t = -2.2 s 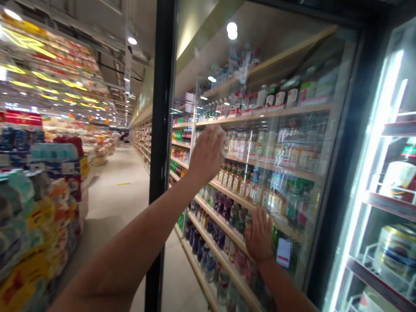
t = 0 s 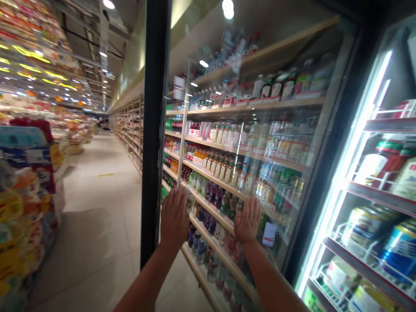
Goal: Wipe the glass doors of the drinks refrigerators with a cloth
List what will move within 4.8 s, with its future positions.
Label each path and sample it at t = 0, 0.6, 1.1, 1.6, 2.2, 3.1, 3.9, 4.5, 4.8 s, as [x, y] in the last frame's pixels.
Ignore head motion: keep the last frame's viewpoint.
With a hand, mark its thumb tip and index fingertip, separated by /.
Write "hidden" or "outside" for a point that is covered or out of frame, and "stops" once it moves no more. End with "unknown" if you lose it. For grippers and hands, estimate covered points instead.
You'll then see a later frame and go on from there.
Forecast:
crumpled off-white cloth: [181, 193] [198, 222] [207, 226] [203, 208] [207, 210] [237, 213] [200, 197] [226, 226] [204, 203]
left hand: [186, 211]/[190, 196] [192, 233]/[203, 219] [200, 237]/[213, 225] [199, 220]/[210, 208] [202, 224]/[213, 212] [228, 221]/[244, 211] [202, 212]/[208, 195] [219, 237]/[234, 229] [206, 219]/[213, 203]
right hand: [239, 211]/[247, 199] [239, 210]/[247, 198] [239, 211]/[247, 198] [240, 211]/[247, 198] [250, 200]/[254, 187] [257, 200]/[264, 186] stops

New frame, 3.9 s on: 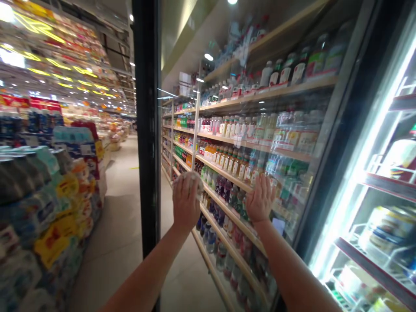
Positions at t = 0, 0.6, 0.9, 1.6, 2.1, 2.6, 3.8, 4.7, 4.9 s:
crumpled off-white cloth: [193, 180] [219, 211] [198, 186] [213, 163] [205, 158] [184, 178] [176, 207] [185, 214] [200, 220]
black-framed glass refrigerator door: [237, 160] [237, 153] [237, 154] [237, 153] [237, 156] [235, 155] [232, 151] [229, 150] [228, 151]
left hand: [196, 195]/[200, 179] [212, 220]/[226, 214] [199, 201]/[205, 187] [210, 175]/[222, 164] [204, 172]/[214, 159] [188, 195]/[194, 181] [178, 218]/[187, 206] [182, 228]/[194, 216] [194, 234]/[209, 224]

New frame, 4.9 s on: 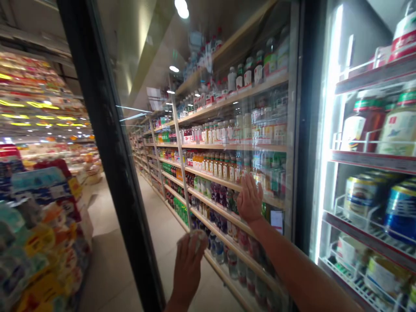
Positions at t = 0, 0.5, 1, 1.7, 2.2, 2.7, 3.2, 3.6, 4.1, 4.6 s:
crumpled off-white cloth: [197, 237] [202, 237] [208, 235] [178, 205] [167, 206] [170, 197] [168, 202] [172, 198] [166, 192] [194, 204]
left hand: [194, 253]/[206, 239] [199, 250]/[209, 236] [205, 247]/[217, 235] [188, 217]/[191, 201] [178, 219]/[179, 201] [181, 211]/[182, 194] [178, 212]/[180, 195] [181, 208]/[183, 193] [176, 203]/[177, 187] [188, 215]/[191, 207]
right hand: [242, 194]/[243, 178] [242, 194]/[243, 178] [242, 194]/[244, 178] [243, 195]/[245, 178] [244, 194]/[245, 178] [243, 194]/[245, 178] [242, 194]/[244, 178] [242, 193]/[243, 176] [242, 193]/[243, 178] [227, 199]/[224, 183]

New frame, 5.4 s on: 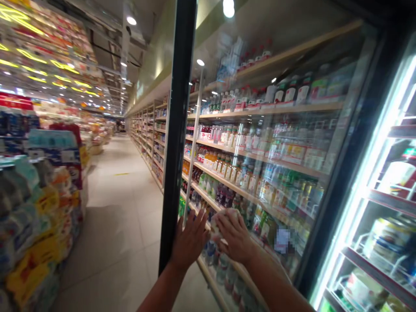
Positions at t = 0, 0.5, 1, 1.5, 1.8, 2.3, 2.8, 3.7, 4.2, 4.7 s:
crumpled off-white cloth: [217, 230] [244, 214] [244, 200] [244, 186] [245, 181] [247, 180] [240, 188] [247, 195] [238, 215] outside
black-framed glass refrigerator door: [257, 169] [255, 172] [255, 170] [254, 168] [254, 168] [245, 166] [239, 167] [244, 171] [241, 171] [272, 194]
left hand: [208, 230]/[207, 215] [222, 193]/[222, 174] unknown
right hand: [219, 236]/[215, 220] [246, 220]/[247, 206] [243, 207]/[242, 195] [242, 196]/[243, 183] [244, 188]/[245, 174] [240, 186]/[242, 171] [235, 196]/[233, 183] [243, 204]/[242, 190] [234, 231]/[230, 215] outside

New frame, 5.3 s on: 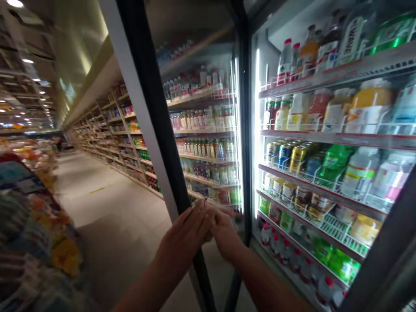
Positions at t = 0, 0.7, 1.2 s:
crumpled off-white cloth: [207, 211] [213, 216] [310, 311]
black-framed glass refrigerator door: [202, 152] [196, 141] [264, 156]
left hand: [204, 228]/[214, 211] [202, 225]/[213, 217] outside/[302, 298]
right hand: [201, 218]/[196, 213] [233, 197]/[232, 206] [293, 265]/[301, 227]

